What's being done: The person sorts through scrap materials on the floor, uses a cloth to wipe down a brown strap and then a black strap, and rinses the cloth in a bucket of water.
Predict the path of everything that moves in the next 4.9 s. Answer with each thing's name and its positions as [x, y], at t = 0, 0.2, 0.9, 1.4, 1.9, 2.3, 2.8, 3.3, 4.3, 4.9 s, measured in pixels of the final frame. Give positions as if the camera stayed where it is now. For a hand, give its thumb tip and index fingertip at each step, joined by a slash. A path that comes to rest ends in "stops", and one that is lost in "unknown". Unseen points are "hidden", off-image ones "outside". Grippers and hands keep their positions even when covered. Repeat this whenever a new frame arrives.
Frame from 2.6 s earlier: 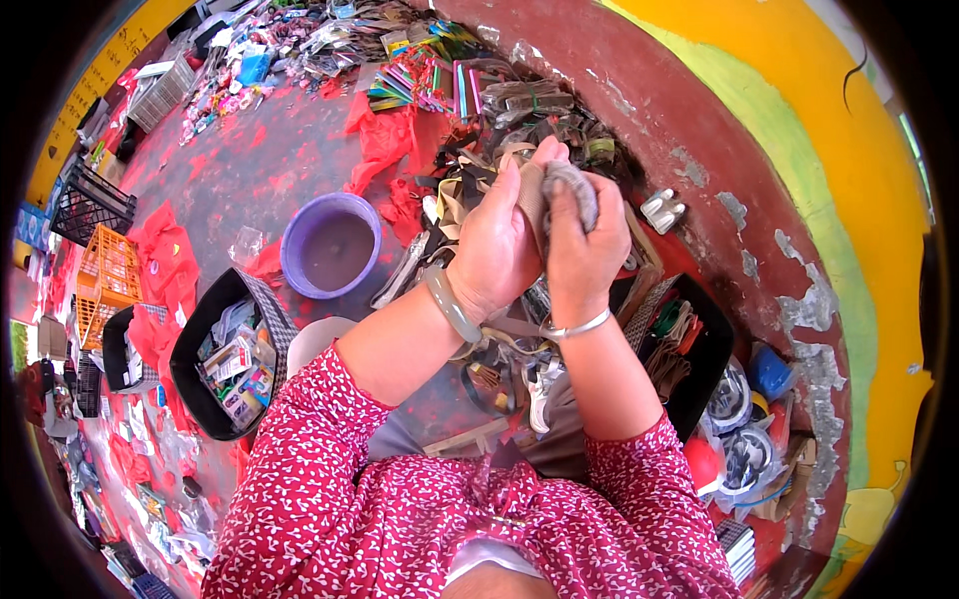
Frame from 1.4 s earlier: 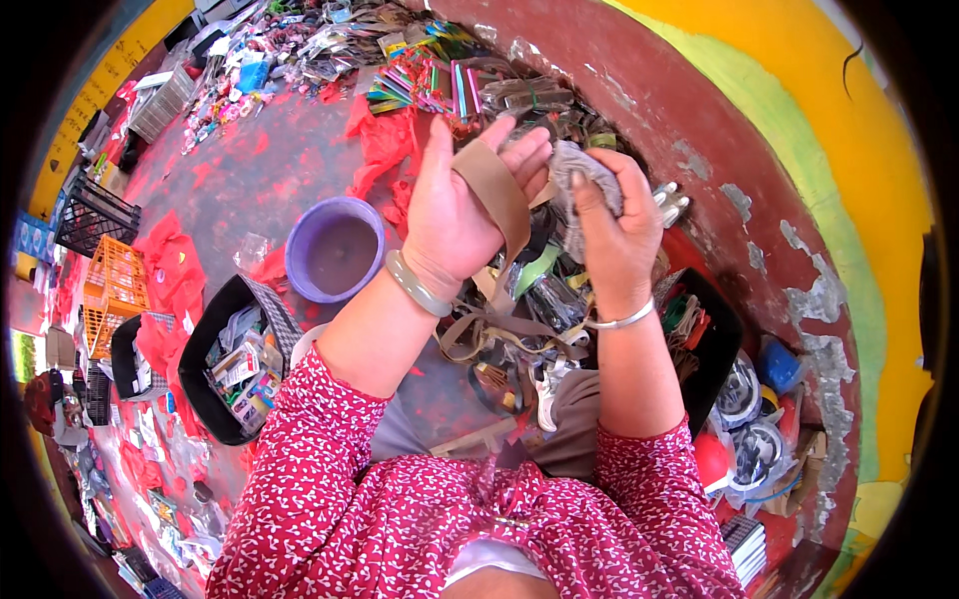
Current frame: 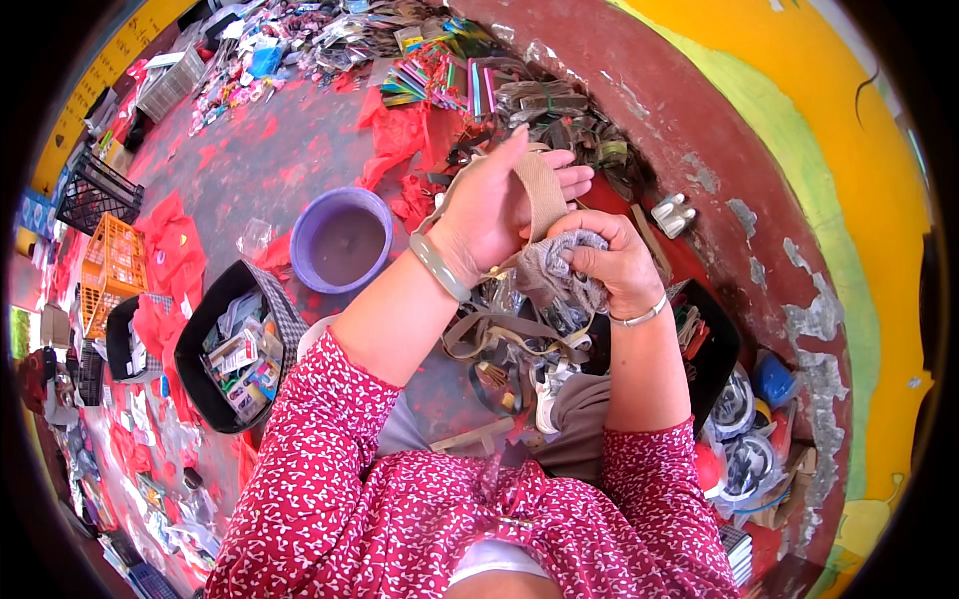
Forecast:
brown woven strap: [541, 192] [524, 196] [495, 177] [521, 185] [474, 172] [509, 183] [501, 171] [534, 209] [503, 185] [517, 198]
grey wiping cloth: [560, 270] [562, 280] [571, 296] [562, 292] [567, 301] [557, 288] [604, 221] [551, 170] [577, 218] [614, 271]
left hand: [516, 126]/[574, 156] [498, 121]/[560, 132] [392, 98]/[464, 99] [492, 115]/[535, 116] [393, 91]/[440, 82] [466, 112]/[516, 121] [459, 113]/[523, 116] [513, 147]/[575, 155] [502, 128]/[534, 129] [512, 145]/[547, 148]
right hand: [565, 260]/[551, 240] [566, 267]/[552, 249] [573, 294]/[553, 280] [560, 289]/[544, 273] [563, 297]/[546, 286] [552, 279]/[541, 264] [616, 202]/[606, 202] [547, 182]/[554, 162] [606, 201]/[594, 190] [635, 203]/[648, 213]

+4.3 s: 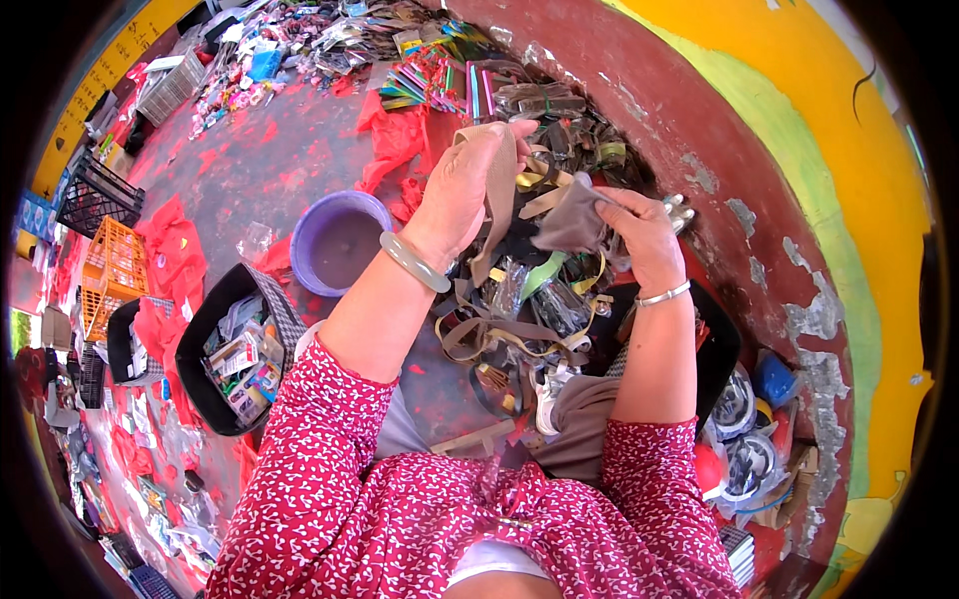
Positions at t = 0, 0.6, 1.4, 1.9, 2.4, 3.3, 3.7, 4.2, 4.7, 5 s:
brown woven strap: [499, 187] [513, 200] [525, 166] [542, 184] [544, 180] [501, 181] [493, 191] [498, 207] [489, 226] [506, 205]
grey wiping cloth: [574, 219] [612, 271] [555, 224] [572, 262] [556, 278] [525, 284] [535, 294] [557, 319] [632, 350] [648, 330]
left hand: [497, 130]/[530, 130] [508, 147]/[543, 150] [553, 181]/[572, 151] [572, 208]/[593, 172] [537, 160]/[568, 166] [488, 141]/[511, 157] [469, 133]/[493, 142] [459, 124]/[480, 131] [357, 125]/[375, 117] [360, 113]/[391, 102]
right hand: [603, 201]/[591, 191] [632, 203]/[645, 213] [587, 217]/[579, 169] [584, 213]/[558, 198] [567, 220]/[549, 214] [509, 221]/[493, 231] [511, 239]/[498, 254] [540, 286]/[532, 296] [618, 339]/[608, 333] [639, 311]/[627, 308]

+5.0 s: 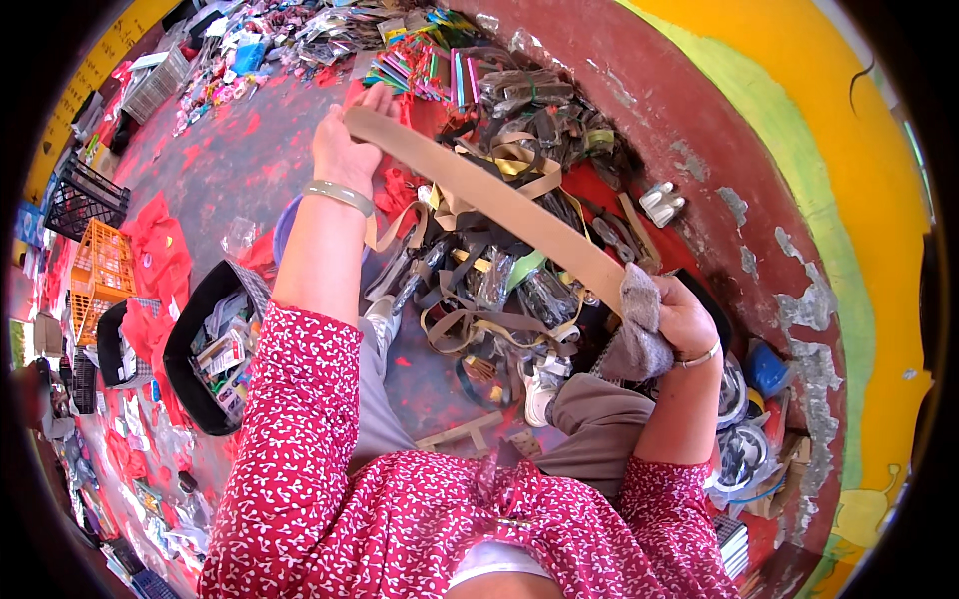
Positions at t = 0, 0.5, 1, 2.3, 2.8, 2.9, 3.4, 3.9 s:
brown woven strap: [487, 195] [553, 202] [570, 195] [505, 212] [481, 265] [482, 257] [524, 244] [539, 228]
grey wiping cloth: [637, 326] [648, 293] [585, 246] [518, 297] stops
left hand: [337, 103]/[369, 91] [486, 131]/[533, 149] [552, 159]/[574, 188] [504, 156]/[537, 161] [448, 153]/[460, 152] [464, 149]/[481, 150] [554, 173]/[575, 187] [565, 230]/[573, 213]
right hand: [628, 304]/[615, 301] [665, 236]/[627, 242] [589, 211]/[575, 189] [526, 212]/[512, 181] [559, 325]/[543, 325] [564, 294]/[550, 299] [544, 216]/[540, 220] [580, 210]/[585, 175]

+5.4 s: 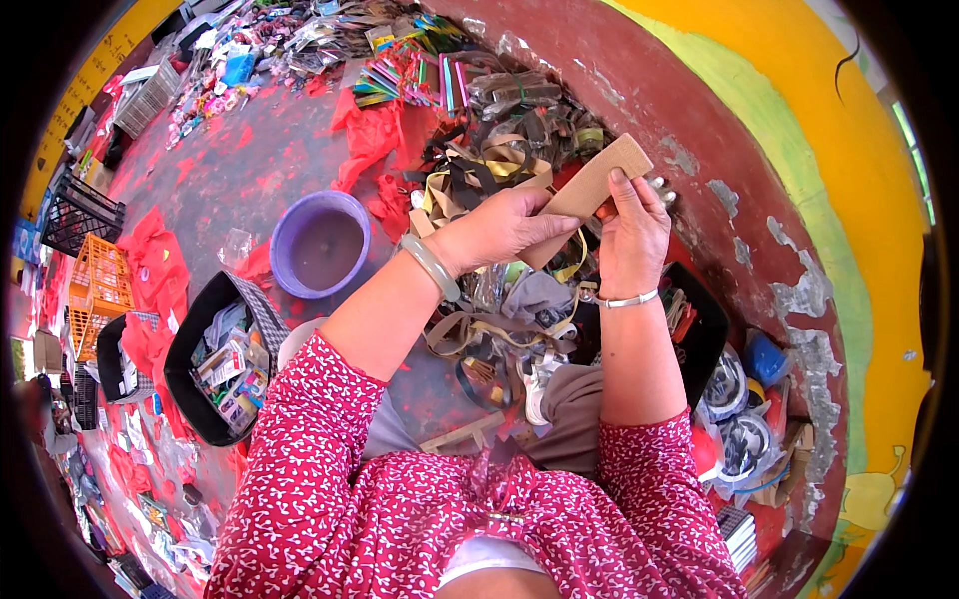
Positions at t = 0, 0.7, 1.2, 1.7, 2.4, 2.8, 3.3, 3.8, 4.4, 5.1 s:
brown woven strap: [584, 195] [410, 100] [548, 157] [563, 179] [553, 169] [565, 167] [457, 94] [467, 112] [538, 163] [544, 168]
left hand: [573, 222]/[572, 218] [363, 46]/[403, 41] [520, 170]/[542, 166] [541, 192]/[554, 172] [546, 184]/[559, 169] [553, 192]/[565, 173] [453, 90]/[481, 70] [454, 120]/[479, 108] [526, 173]/[539, 162] [536, 186]/[550, 157]
right hand: [617, 173]/[619, 159] [479, 256]/[477, 255] [618, 151]/[602, 144] [613, 143]/[591, 135] [609, 137]/[567, 128] [612, 142]/[577, 116] [500, 256]/[479, 230] [540, 188]/[536, 197] [570, 158]/[564, 160] [579, 152]/[564, 143]

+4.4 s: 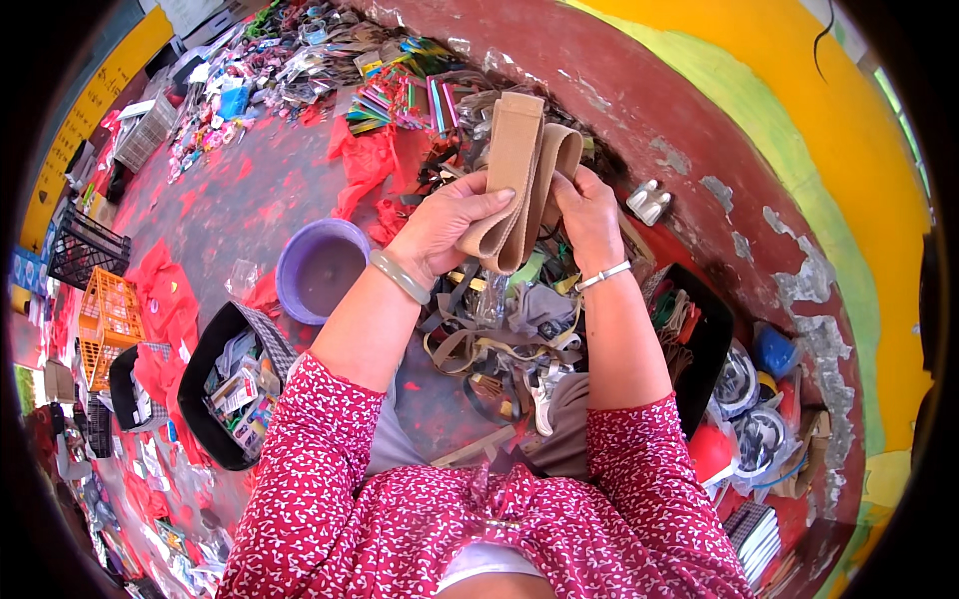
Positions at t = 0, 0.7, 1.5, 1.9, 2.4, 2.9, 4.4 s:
brown woven strap: [520, 180] [525, 184] [526, 190] [470, 160] [723, 302] [703, 378] [676, 374]
left hand: [507, 191]/[520, 178] [517, 203]/[530, 173] [511, 174]/[505, 155] [477, 161]/[480, 135] [556, 220]/[570, 205] [552, 247]/[555, 248] [544, 315]/[544, 317]
right hand: [552, 172]/[548, 174] [558, 165]/[544, 157] [531, 181]/[520, 168] [481, 205]/[490, 178] [724, 304]/[719, 286] [692, 386]/[697, 387] [679, 378]/[689, 378]

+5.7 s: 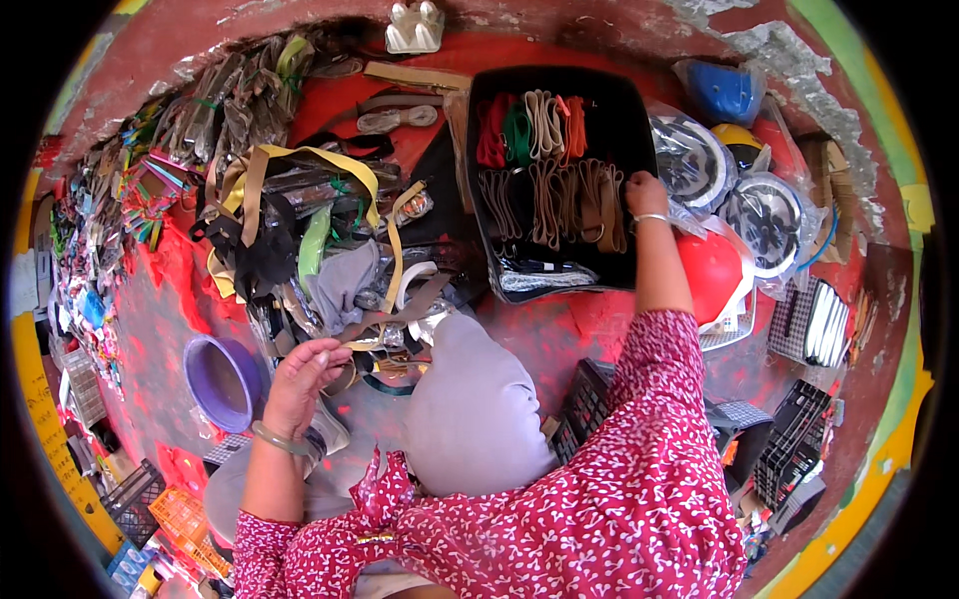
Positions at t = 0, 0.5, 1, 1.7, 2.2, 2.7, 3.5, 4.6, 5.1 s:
brown woven strap: [604, 202] [602, 198] [607, 198] [601, 190] [601, 192] [605, 189] [607, 202] [584, 207] hidden
left hand: [323, 354]/[336, 342] [324, 376]/[335, 365] [334, 372]/[345, 362] [338, 376]/[349, 366] [344, 376]/[354, 367] [347, 375]/[358, 367] [345, 377]/[356, 369] [152, 404]/[173, 417] [130, 426]/[123, 404]
right hand: [630, 178]/[633, 177] [609, 242]/[623, 228] [600, 234]/[605, 230] [595, 209]/[603, 197] [586, 216]/[603, 206] [593, 213]/[603, 210] [598, 196]/[612, 202] [558, 153]/[566, 154] [265, 261]/[250, 231]

